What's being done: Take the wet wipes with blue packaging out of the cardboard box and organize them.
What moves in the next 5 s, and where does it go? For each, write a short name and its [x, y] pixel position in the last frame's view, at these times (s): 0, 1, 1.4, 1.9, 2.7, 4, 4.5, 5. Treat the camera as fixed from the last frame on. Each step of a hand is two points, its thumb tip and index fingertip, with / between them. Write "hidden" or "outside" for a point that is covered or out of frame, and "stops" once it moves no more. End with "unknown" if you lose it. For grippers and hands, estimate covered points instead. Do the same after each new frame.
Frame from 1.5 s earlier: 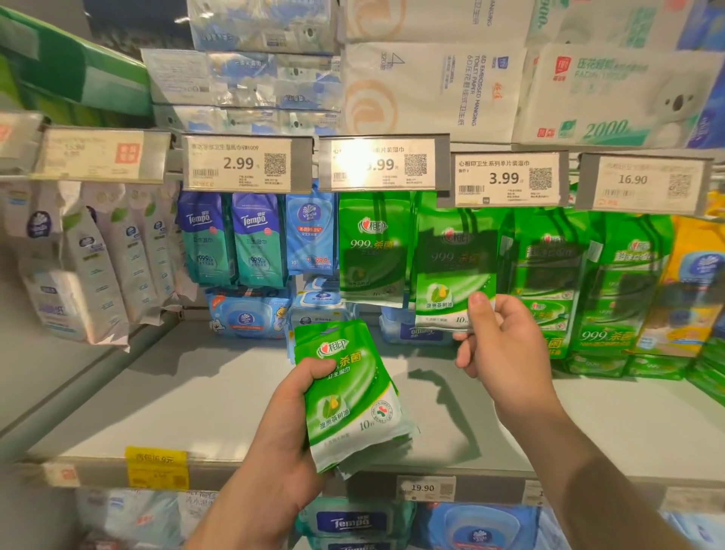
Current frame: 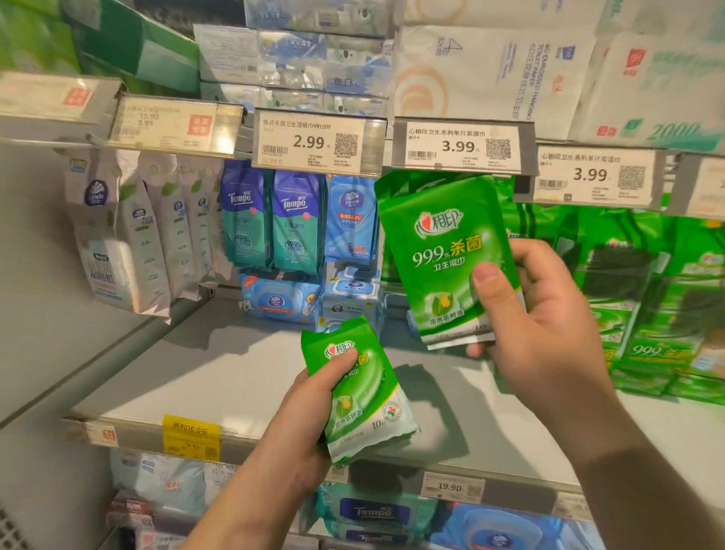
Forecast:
green wet wipes pack: [449, 261] [424, 256] [422, 249] [430, 239] stops
green wet wipes pack: [358, 388] [347, 376] [351, 382] [389, 394] [552, 320] [513, 264] stops
green wet wipes pack: hidden hidden hidden hidden [417, 399] [408, 397] [419, 400] [426, 343]
green wet wipes pack: hidden hidden hidden hidden hidden hidden [355, 370] [358, 390]
left hand: [364, 354]/[364, 360] [347, 367]/[361, 358] [352, 375]/[367, 366] [404, 390]/[380, 366] [399, 389]/[400, 378] [393, 392]/[388, 369] [412, 391]/[385, 366] [359, 378]/[361, 366]
right hand: [482, 262]/[476, 256] [443, 287]/[443, 314] [440, 278]/[438, 304] [400, 366]/[414, 401] [552, 332]/[555, 338] [519, 280]/[522, 285] [426, 387]/[425, 410] [448, 354]/[445, 346]

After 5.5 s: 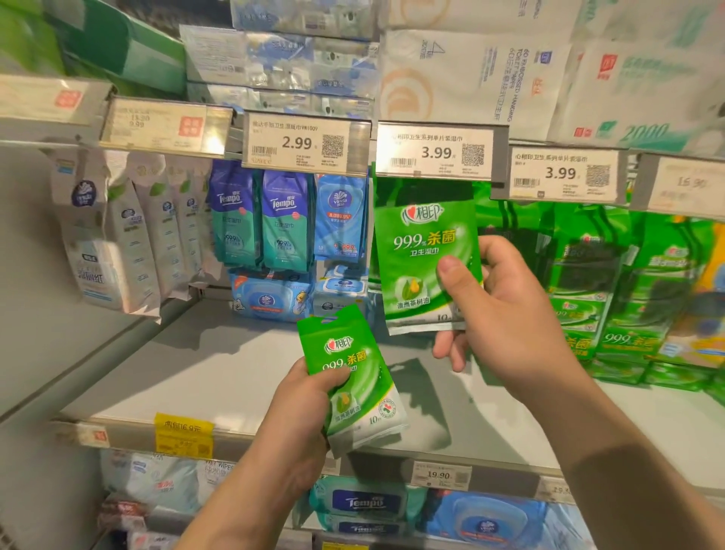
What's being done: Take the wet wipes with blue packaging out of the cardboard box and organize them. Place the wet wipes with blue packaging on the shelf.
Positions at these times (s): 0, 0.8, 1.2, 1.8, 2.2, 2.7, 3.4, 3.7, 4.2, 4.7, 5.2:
green wet wipes pack: [428, 259] [409, 241] [421, 238] [421, 238] [421, 238] [421, 238] [421, 238] [421, 238] hidden hidden hidden
green wet wipes pack: [351, 378] [344, 355] [414, 335] [535, 275] [519, 284] [501, 271] [505, 264] [505, 264] hidden hidden hidden
left hand: [351, 375]/[354, 358] [342, 344]/[342, 326] [413, 337]/[409, 306] [496, 300]/[506, 285] [487, 309]/[500, 295] [472, 295]/[480, 306] [438, 367]/[430, 362] [329, 446]/[334, 435] outside unknown
right hand: [443, 258]/[449, 260] [411, 290]/[414, 323] [434, 344]/[432, 367] [564, 285]/[538, 308] [539, 296]/[527, 323] [512, 289]/[510, 325] [476, 356]/[459, 377] [419, 395]/[401, 420] outside unknown

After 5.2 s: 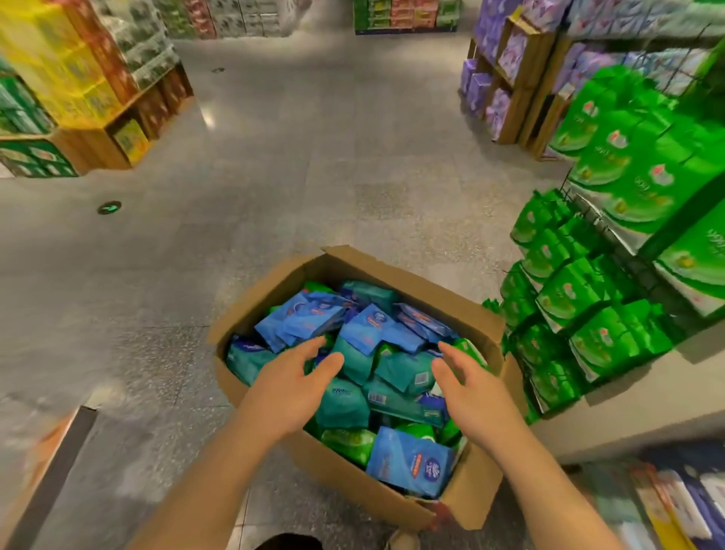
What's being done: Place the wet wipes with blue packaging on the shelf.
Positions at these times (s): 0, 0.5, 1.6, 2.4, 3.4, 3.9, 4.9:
blue and teal Tempo wipes pack: [408, 370] [408, 370] [328, 358] [255, 331] [294, 322] [241, 364] hidden
blue and teal Tempo wipes pack: [342, 403] [342, 403] hidden [327, 398] [311, 284] [239, 301] [176, 315]
blue and teal Tempo wipes pack: [247, 361] [247, 361] [247, 361] hidden hidden hidden [279, 374]
left hand: [340, 350]/[325, 332] [331, 327]/[330, 319] [317, 321]/[328, 332] [240, 295]/[253, 302] [270, 278]/[291, 291] [232, 285]/[257, 289] [164, 296]/[182, 291]
right hand: [435, 357]/[437, 338] [415, 361]/[420, 380] [317, 352]/[329, 340] [315, 376]/[332, 398] [304, 286]/[317, 284] [251, 290]/[256, 288] [269, 369]/[280, 380]

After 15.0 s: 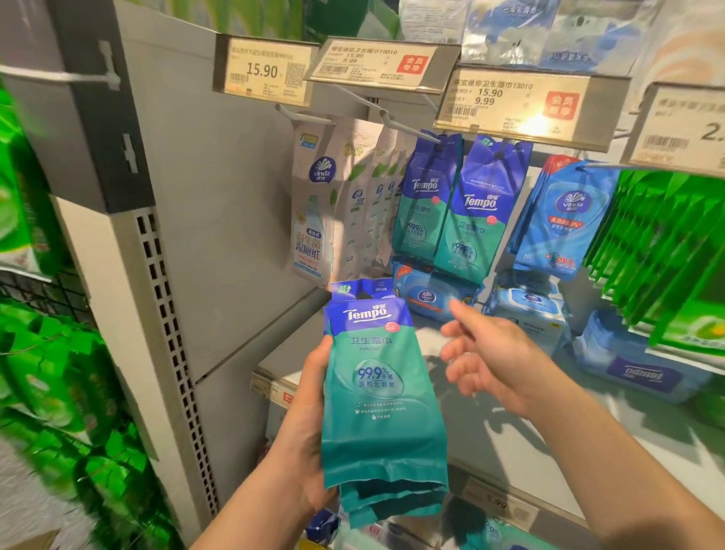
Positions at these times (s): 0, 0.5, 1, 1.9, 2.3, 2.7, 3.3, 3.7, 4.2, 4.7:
blue and teal Tempo wipes pack: hidden hidden [358, 395] [346, 387] [346, 390] [324, 379] [311, 374] [312, 374] [300, 379] [343, 397]
blue and teal Tempo wipes pack: [379, 391] [408, 397] [406, 285] [410, 231] [395, 234] [400, 218] [403, 208] [411, 202] [413, 203] [418, 205]
left hand: [340, 334]/[393, 361] [366, 338]/[413, 362] [353, 361]/[365, 361] [343, 353]/[357, 357] [341, 355]/[360, 360] [321, 340]/[341, 344] [307, 340]/[329, 350] [307, 338]/[328, 350] [282, 321]/[321, 344] [293, 324]/[351, 349]
right hand: [446, 303]/[442, 334] [407, 383]/[390, 391] [441, 313]/[443, 277] [439, 249]/[451, 228] [402, 283]/[426, 253] [405, 251]/[421, 250] [407, 242]/[414, 267] [421, 230]/[417, 264] [422, 239]/[419, 261] [405, 304]/[400, 327]

